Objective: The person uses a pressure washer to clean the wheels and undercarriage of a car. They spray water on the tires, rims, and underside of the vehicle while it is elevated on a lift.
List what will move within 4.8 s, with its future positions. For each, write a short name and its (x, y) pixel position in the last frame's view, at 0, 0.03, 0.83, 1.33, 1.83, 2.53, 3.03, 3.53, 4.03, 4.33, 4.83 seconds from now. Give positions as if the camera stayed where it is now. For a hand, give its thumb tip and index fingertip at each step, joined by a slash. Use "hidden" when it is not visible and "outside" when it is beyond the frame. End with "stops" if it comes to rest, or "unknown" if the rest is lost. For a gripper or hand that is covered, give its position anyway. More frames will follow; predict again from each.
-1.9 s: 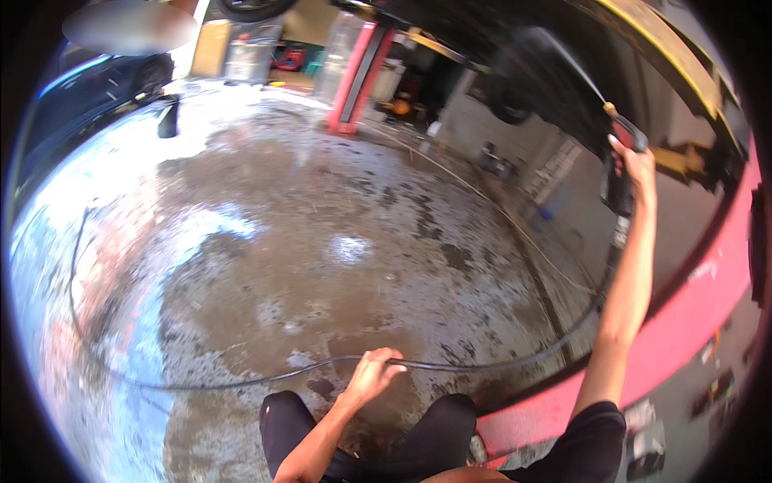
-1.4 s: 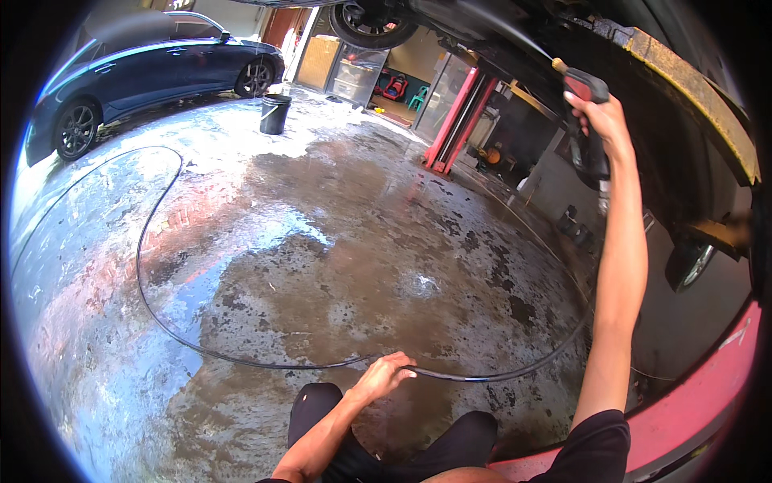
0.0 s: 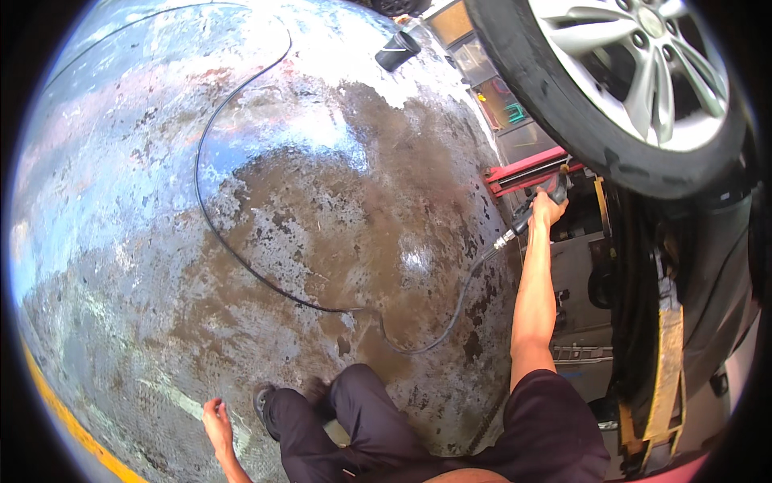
black and red pressure washer gun: (543, 200) (543, 198) (438, 113) (458, 52) (492, 22) (488, 30) (468, 6) (468, 3) outside stops
long black pressure hose: (350, 310) (350, 310) (301, 264) (277, 186) (279, 111) (316, 82) (336, 64) (339, 53) (339, 44) stops
left hand: (221, 405)/(218, 400) (219, 411)/(216, 407) (186, 430)/(188, 437) (105, 228)/(104, 238) (125, 84)/(121, 90) (427, 1)/outside (449, 4)/(451, 5) outside/(451, 5) outside/(445, 1) stops
right hand: (539, 187)/(556, 191) (537, 186)/(553, 190) (433, 102)/(450, 108) (462, 44)/(463, 43) (498, 12)/(503, 15) (499, 25)/(498, 27) (480, 7)/(479, 10) (479, 3)/(476, 5) outside outside outside

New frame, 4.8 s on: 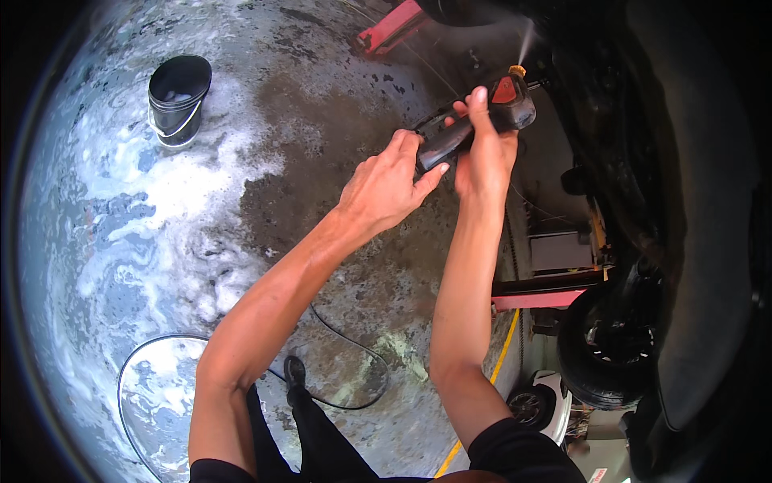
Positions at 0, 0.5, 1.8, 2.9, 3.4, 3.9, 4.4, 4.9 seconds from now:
black and red pressure washer gun: (473, 126) (490, 152) (431, 30) (449, 10) (489, 50) (576, 97) (578, 79) (538, 133)
long black pressure hose: (356, 343) (365, 330) (312, 339) (307, 330) (317, 322) (320, 344) (322, 346) (279, 291)
left hand: (442, 168)/(414, 144) (446, 190)/(426, 156) (407, 69)/(367, 67) (444, 40)/(391, 37) (451, 90)/(406, 74) (551, 135)/(502, 115) (544, 155)/(506, 88) (288, 330)/(279, 309)
right hand: (476, 92)/(484, 93) (394, 325)/(417, 306) (348, 416)/(361, 398) (344, 416)/(357, 396) (362, 334)/(382, 311) (582, 67)/(584, 75) (581, 48)/(589, 50) (532, 119)/(545, 114)

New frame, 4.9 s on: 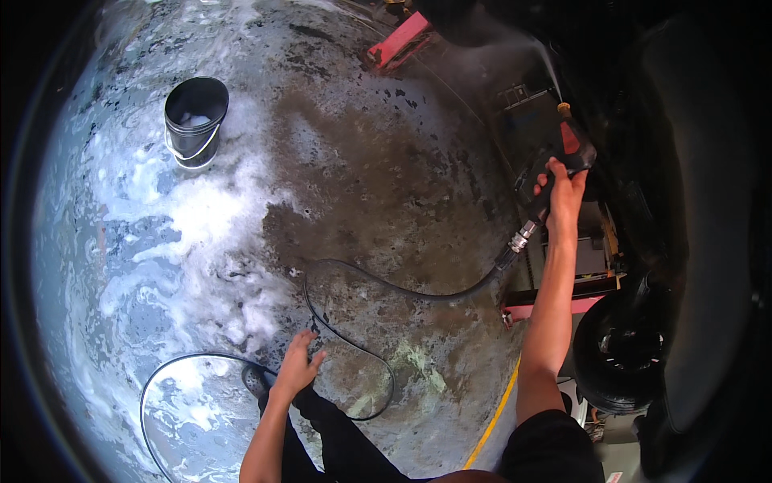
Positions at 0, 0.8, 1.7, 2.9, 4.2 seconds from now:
black and red pressure washer gun: (558, 169) (506, 123) (495, 116) (525, 112) (477, 99)
long black pressure hose: (320, 320) (338, 251) (348, 246) (341, 231) (345, 233)
left hand: (325, 353)/(315, 334) (274, 304)/(273, 300) (246, 281)/(243, 277) (237, 283)/(232, 279) (240, 284)/(236, 280)
right hand: (553, 156)/(564, 150) (500, 117)/(529, 102) (483, 119)/(515, 106) (521, 110)/(541, 109) (462, 102)/(492, 97)

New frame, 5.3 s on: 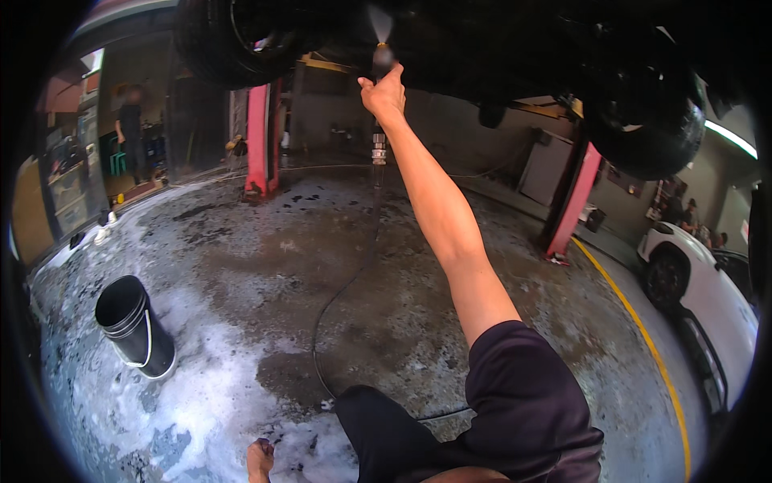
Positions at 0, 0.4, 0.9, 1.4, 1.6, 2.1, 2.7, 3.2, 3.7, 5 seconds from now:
black and red pressure washer gun: (382, 78) (543, 130) (603, 156) (586, 120) (582, 116) (574, 117) (578, 120) (584, 134) (630, 133) (639, 157)
long black pressure hose: (323, 310) (353, 325) (366, 333) (397, 318) (406, 312) (410, 303) (413, 293) (398, 302) (396, 326) (399, 332)
left hand: (272, 445)/(269, 443) (305, 431)/(303, 427) (313, 432)/(311, 429) (280, 437)/(279, 437) (275, 444)/(275, 446) (278, 436)/(278, 438) (280, 432)/(279, 433) (281, 443)/(280, 443) (315, 430)/(314, 426) (311, 430)/(311, 427)
right hand: (363, 83)/(397, 66) (521, 117)/(558, 119) (596, 142)/(611, 144) (580, 116)/(596, 117) (573, 112)/(591, 113) (568, 110)/(583, 110) (567, 118)/(589, 117) (573, 130)/(598, 128) (615, 119)/(628, 120) (628, 152)/(638, 150)

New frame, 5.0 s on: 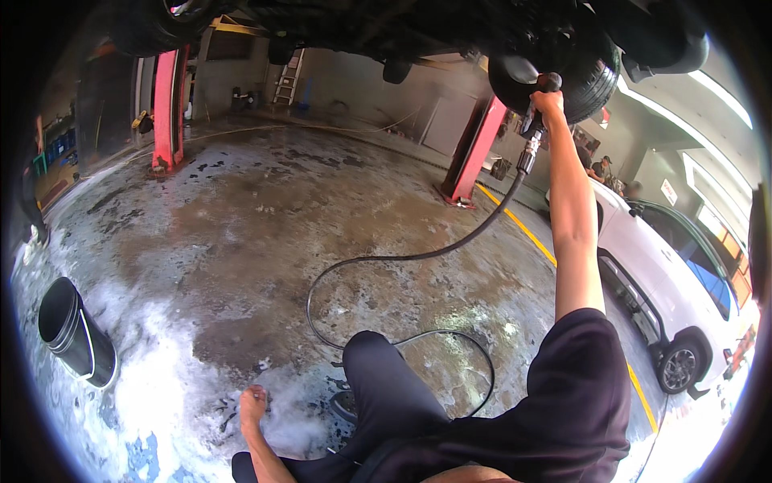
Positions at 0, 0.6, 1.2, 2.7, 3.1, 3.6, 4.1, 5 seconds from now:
black and red pressure washer gun: (542, 101) (518, 92) (494, 82) (534, 29) (547, 32) (515, 40) (478, 31) (366, 18)
long black pressure hose: (320, 275) (309, 272) (307, 260) (316, 271) (319, 279) (313, 286) (302, 283) (285, 273)
left hand: (261, 393)/(260, 389) (258, 393)/(255, 391) (256, 393)/(255, 392) (253, 396)/(251, 395) (255, 394)/(253, 393) (252, 394)/(250, 393) (250, 396)/(246, 395) (246, 397)/(243, 395)
right hand: (531, 97)/(542, 96) (512, 92)/(528, 87) (489, 79)/(504, 75) (528, 29)/(537, 24) (537, 30)/(541, 24) (510, 38)/(515, 28) (470, 31)/(484, 22) (350, 22)/(375, 4)

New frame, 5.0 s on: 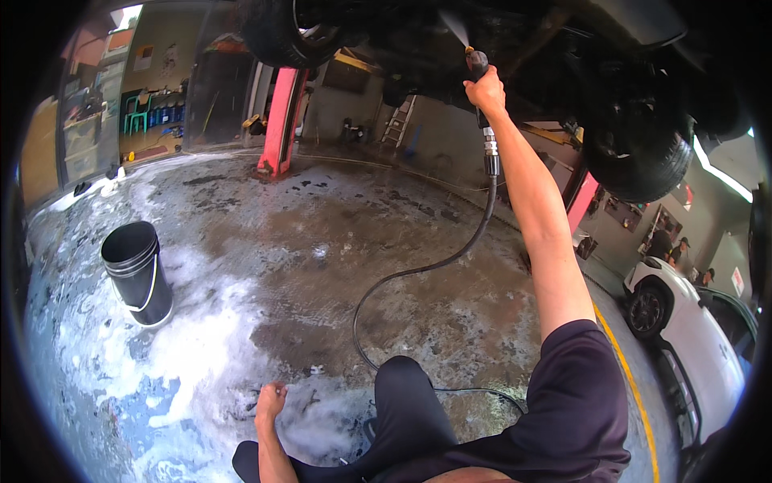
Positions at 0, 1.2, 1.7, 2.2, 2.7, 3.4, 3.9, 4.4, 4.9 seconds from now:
black and red pressure washer gun: (480, 82) (443, 92) (397, 73) (379, 80) (370, 70) (383, 70) (386, 71) (360, 75) (408, 112)
long black pressure hose: (369, 291) (368, 274) (335, 247) (331, 244) (338, 226) (340, 224) (347, 236) (330, 236) (374, 330)
left hand: (285, 388)/(282, 385) (251, 403)/(247, 402) (296, 244)/(286, 235) (368, 122)/(356, 91) (363, 98)/(348, 91) (374, 90)/(358, 87) (382, 93)/(364, 92) (349, 107)/(332, 105) (401, 162)/(377, 147)
right hand: (466, 84)/(487, 70) (429, 91)/(450, 88) (386, 63)/(390, 70) (375, 62)/(375, 71) (359, 65)/(374, 67) (380, 286)/(392, 276) (370, 327)/(380, 313) (368, 320)/(384, 303) (417, 175)/(428, 166)

